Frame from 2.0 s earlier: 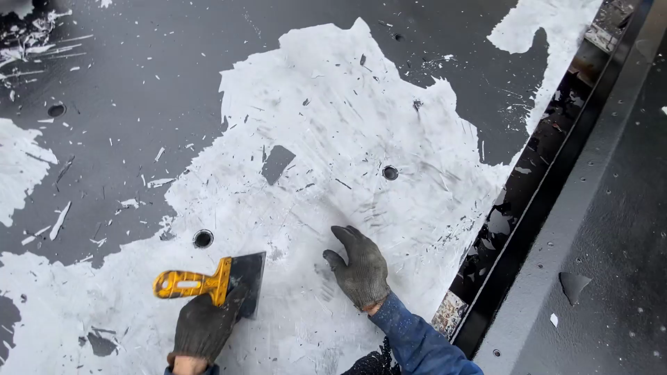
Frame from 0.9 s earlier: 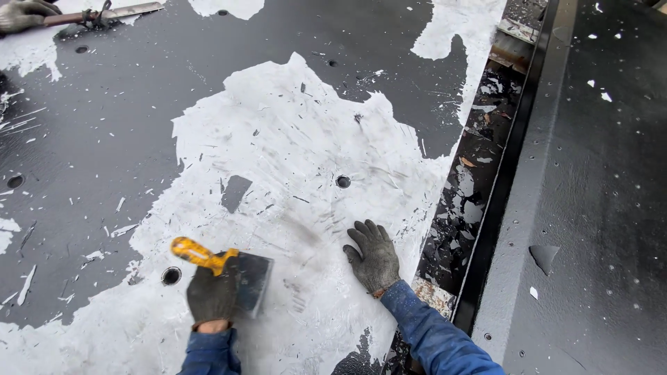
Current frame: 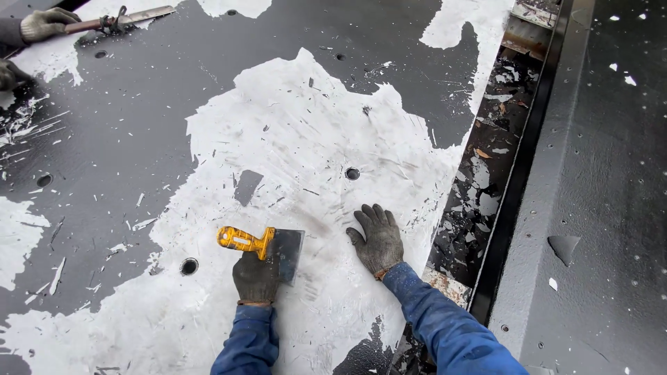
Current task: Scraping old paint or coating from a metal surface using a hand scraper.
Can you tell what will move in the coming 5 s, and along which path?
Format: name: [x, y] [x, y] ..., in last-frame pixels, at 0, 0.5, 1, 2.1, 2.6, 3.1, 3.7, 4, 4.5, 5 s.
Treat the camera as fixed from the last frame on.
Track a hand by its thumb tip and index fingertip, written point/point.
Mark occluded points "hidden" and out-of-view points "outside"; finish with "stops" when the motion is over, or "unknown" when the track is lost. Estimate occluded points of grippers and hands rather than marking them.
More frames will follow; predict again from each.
yellow-handled paint scraper: [264, 246] [272, 244] [299, 242] [319, 244] [301, 231] [227, 240] [186, 263] [251, 245] [357, 307] outside
left hand: [274, 245]/[262, 256] [282, 239]/[270, 254] [305, 242]/[294, 250] [330, 244]/[314, 250] [312, 228]/[298, 239] [240, 235]/[227, 248] [200, 256]/[185, 268] [260, 245]/[246, 249] [364, 312]/[355, 320] outside
right hand: [347, 230]/[356, 212] [346, 227]/[354, 209] [344, 223]/[354, 206] [350, 222]/[358, 207] [349, 221]/[358, 205] [348, 220]/[359, 205] [347, 222]/[357, 210] [351, 222]/[358, 210] [351, 220]/[360, 209] [345, 313]/[348, 296]

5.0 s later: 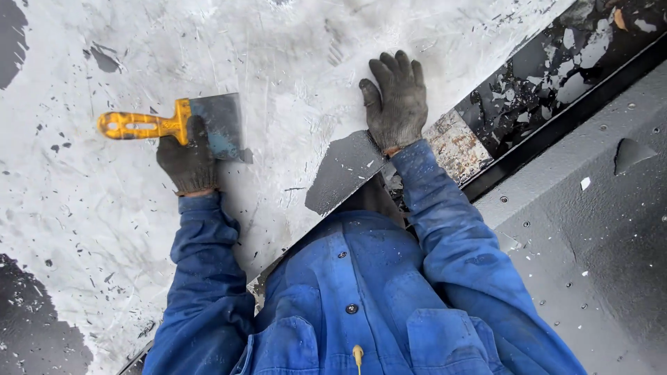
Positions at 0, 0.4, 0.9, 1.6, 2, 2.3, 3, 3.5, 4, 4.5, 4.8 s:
yellow-handled paint scraper: [177, 125] [347, 163] [191, 233] [355, 203] [389, 198] [444, 160] [464, 90] [444, 80] [437, 69] [413, 92] [416, 85]
left hand: [196, 118]/[188, 139] [358, 180]/[347, 164] [198, 245]/[191, 235] [356, 222]/[352, 203] [354, 235]/[342, 207] [246, 204]/[216, 192] [226, 198]/[194, 198] [236, 199]/[205, 204] [231, 190]/[204, 197] [230, 198]/[209, 203] [229, 195]/[208, 203]
right hand: [362, 79]/[372, 62] [375, 114]/[365, 99] [348, 166]/[347, 140] [356, 240]/[315, 198] [382, 204]/[365, 178] [430, 159]/[418, 139] [446, 92]/[439, 66] [427, 90]/[410, 78] [413, 87]/[395, 74] [393, 113]/[375, 101] [397, 109]/[377, 93]

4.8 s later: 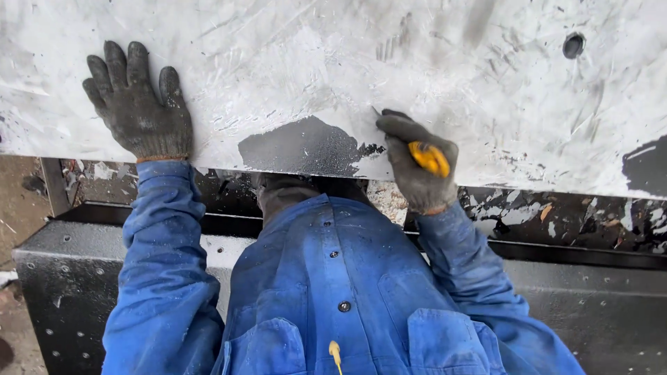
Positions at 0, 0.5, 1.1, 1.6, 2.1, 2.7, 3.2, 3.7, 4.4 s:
yellow-handled paint scraper: [416, 149] [461, 136] [444, 111] [446, 109] [451, 113] [459, 117] [455, 99] [417, 144] [420, 102]
left hand: [170, 63]/[138, 47] [170, 65]/[136, 46] [252, 93]/[217, 67] [248, 93]/[215, 73] [244, 92]/[211, 70] [234, 91]/[200, 72] [232, 95]/[198, 75] [230, 86]/[192, 67] [227, 97]/[192, 82]
right hand: [386, 149]/[385, 124] [446, 122]/[451, 106] [431, 102]/[434, 79] [428, 99]/[435, 79] [430, 106]/[433, 86] [436, 101]/[441, 79] [415, 123]/[408, 98] [386, 125]/[381, 109] [408, 97]/[409, 77]

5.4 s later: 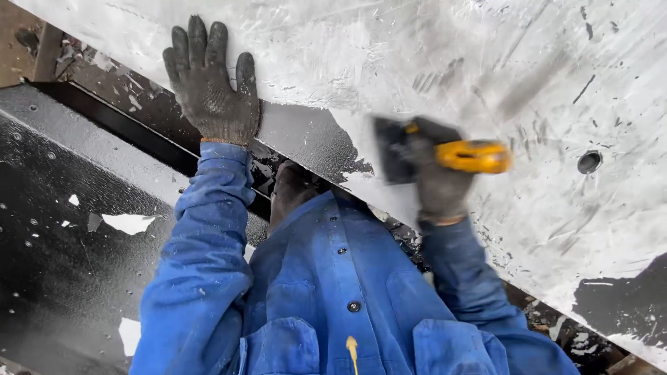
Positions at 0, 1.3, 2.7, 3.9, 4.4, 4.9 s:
yellow-handled paint scraper: [436, 153] [416, 104] [416, 93] [409, 118] [397, 123] [392, 134]
left hand: [252, 56]/[229, 28] [236, 60]/[226, 39] [236, 62]/[227, 40] [395, 80]/[372, 68] [365, 90]/[352, 81] [377, 101]/[360, 83]
right hand: [405, 152]/[416, 132] [381, 104]/[385, 79] [391, 86]/[399, 61] [399, 98]/[410, 89] [377, 103]/[386, 100] [380, 122]/[388, 124]

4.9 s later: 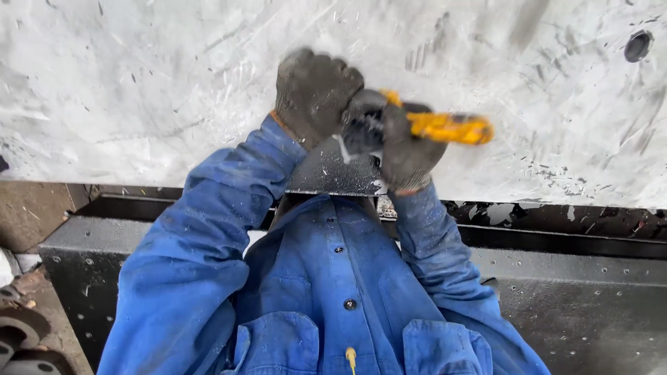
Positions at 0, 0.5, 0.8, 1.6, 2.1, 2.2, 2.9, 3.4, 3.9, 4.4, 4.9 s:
yellow-handled paint scraper: [406, 123] [417, 95] [409, 92] [404, 84] [398, 100] [409, 82] [396, 110] [389, 73] [387, 94] [381, 113] [397, 116]
left hand: [378, 101]/[350, 88] [388, 106]/[348, 84] [379, 118]/[336, 97] [366, 104]/[331, 104] [371, 119]/[336, 109] [378, 112]/[349, 85] [374, 125]/[333, 124] [373, 113]/[330, 103] [366, 119]/[326, 117] [368, 136]/[327, 126] [376, 130]/[334, 127]
right hand: [388, 113]/[396, 111] [432, 55]/[430, 45] [411, 52]/[417, 48] [401, 51]/[406, 59] [394, 70]/[397, 75] [401, 49]/[404, 52] [387, 68]/[391, 81] [381, 47]/[390, 56] [368, 65]/[388, 76] [364, 103]/[382, 93] [388, 84]/[395, 92]

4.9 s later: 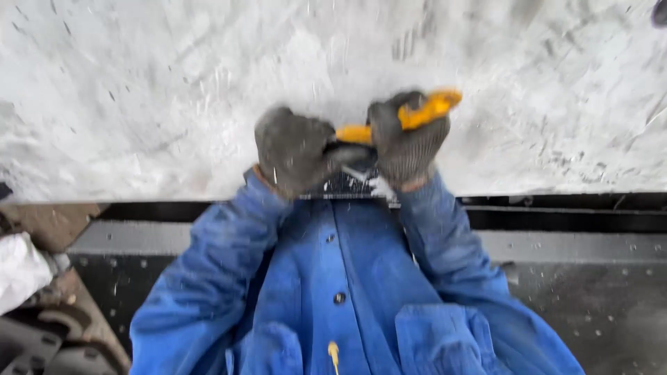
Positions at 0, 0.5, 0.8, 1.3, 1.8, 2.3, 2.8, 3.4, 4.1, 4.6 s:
yellow-handled paint scraper: [386, 127] [390, 96] [390, 110] [395, 103] [413, 89] [406, 118] [402, 131] [420, 122] [465, 124] [452, 128]
left hand: [364, 144]/[322, 142] [361, 136]/[324, 126] [359, 129]/[316, 128] [373, 131]/[335, 115] [374, 142]/[335, 139] [376, 141]/[338, 133] [384, 154]/[348, 130] [387, 142]/[348, 133] [409, 134]/[379, 115] [417, 148]/[378, 117]
right hand: [374, 95]/[381, 102] [364, 86]/[389, 87] [378, 80]/[398, 106] [379, 83]/[389, 89] [361, 124]/[388, 108] [390, 97]/[404, 103] [385, 108]/[400, 126] [407, 96]/[415, 111] [461, 89]/[466, 106] [444, 110]/[442, 118]

